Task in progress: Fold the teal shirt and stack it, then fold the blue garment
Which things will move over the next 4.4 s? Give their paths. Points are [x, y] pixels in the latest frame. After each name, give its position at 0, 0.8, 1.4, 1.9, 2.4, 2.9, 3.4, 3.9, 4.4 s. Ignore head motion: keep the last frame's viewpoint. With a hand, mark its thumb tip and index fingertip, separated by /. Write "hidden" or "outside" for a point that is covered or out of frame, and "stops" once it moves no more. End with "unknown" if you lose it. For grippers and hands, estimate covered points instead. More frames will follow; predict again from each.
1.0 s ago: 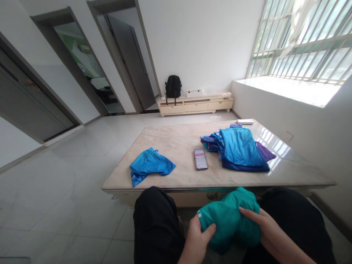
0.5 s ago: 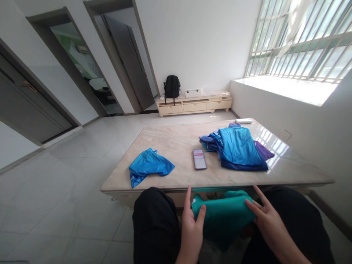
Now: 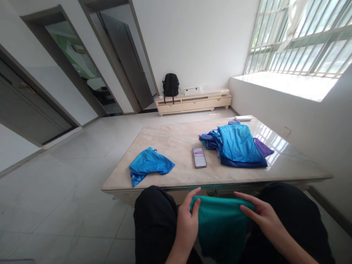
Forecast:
teal shirt: [222, 224] [221, 198] [220, 201] [221, 206] [222, 204] [235, 224] [244, 88] [235, 138] [236, 139]
left hand: [200, 198]/[200, 190] [202, 188]/[199, 176] [205, 198]/[201, 183] [205, 195]/[204, 184] [201, 200]/[207, 195] [209, 196]/[215, 195] [228, 69]/[229, 69] [225, 154]/[228, 158] [182, 163]/[183, 163]
right hand: [240, 207]/[233, 192] [240, 191]/[236, 179] [243, 194]/[238, 185] [244, 197]/[238, 186] [243, 202]/[241, 200] [266, 211]/[262, 210] [281, 56]/[281, 55] [254, 156]/[252, 159] [249, 173]/[247, 175]

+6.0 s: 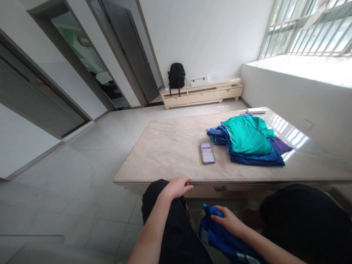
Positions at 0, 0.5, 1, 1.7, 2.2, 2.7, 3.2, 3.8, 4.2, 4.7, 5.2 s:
blue garment: [223, 237] [213, 209] [216, 212] [214, 212] [214, 210] [222, 202] [232, 204] [220, 224] [231, 214] [230, 210] [229, 207]
left hand: [194, 186]/[194, 181] [211, 207]/[209, 206] [207, 203]/[204, 204] [208, 196]/[205, 199] [209, 197]/[205, 199] [207, 194]/[203, 194] [212, 201]/[211, 200] [217, 209]/[217, 207] [219, 210]/[219, 202] [213, 202]/[214, 203] [204, 193]/[209, 193]
right hand: [211, 216]/[209, 211] [220, 194]/[214, 193] [220, 195]/[216, 192] [222, 204]/[218, 201] [223, 209]/[219, 205] [245, 174]/[242, 171] [264, 179]/[261, 171] [223, 207]/[220, 207] [236, 199]/[234, 202] [243, 189]/[243, 186] [248, 186]/[248, 185]

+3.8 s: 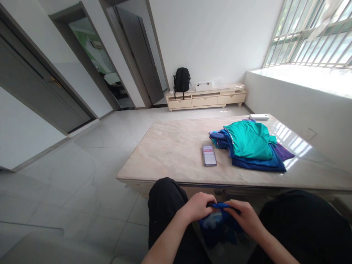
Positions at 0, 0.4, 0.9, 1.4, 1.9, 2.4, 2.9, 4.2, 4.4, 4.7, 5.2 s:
blue garment: [220, 223] [231, 213] [230, 209] [229, 207] [225, 207] [226, 206] [224, 208] [220, 211] [220, 212] [219, 211] [223, 211]
left hand: [217, 211]/[217, 209] [219, 211]/[219, 203] [214, 203]/[214, 205] [205, 194]/[210, 195] [207, 197]/[208, 195] [210, 200]/[210, 196] [207, 199]/[207, 200] [221, 197]/[219, 196] [222, 203]/[219, 198] [218, 200]/[221, 199] [215, 190]/[216, 189]
right hand: [224, 208]/[220, 208] [237, 200]/[234, 203] [243, 191]/[244, 189] [248, 189]/[248, 188] [246, 190]/[246, 188] [247, 189]/[248, 189] [244, 191]/[246, 193] [221, 201]/[221, 200] [222, 205]/[218, 201] [229, 201]/[226, 193] [231, 202]/[231, 205]

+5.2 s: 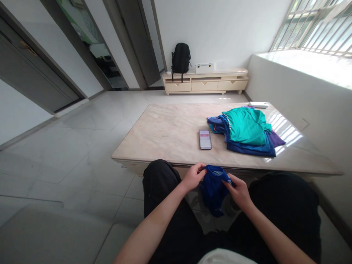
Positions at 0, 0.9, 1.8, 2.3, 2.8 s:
blue garment: [214, 188] [214, 190] [231, 178] [249, 166] [268, 209]
left hand: [208, 170]/[209, 169] [212, 176]/[214, 173] [207, 168]/[210, 168] [209, 175]/[208, 165] [190, 203]/[194, 194]
right hand: [222, 180]/[222, 184] [219, 184]/[219, 185] [245, 164]/[245, 162] [275, 154]/[279, 158] [331, 202]/[339, 191]

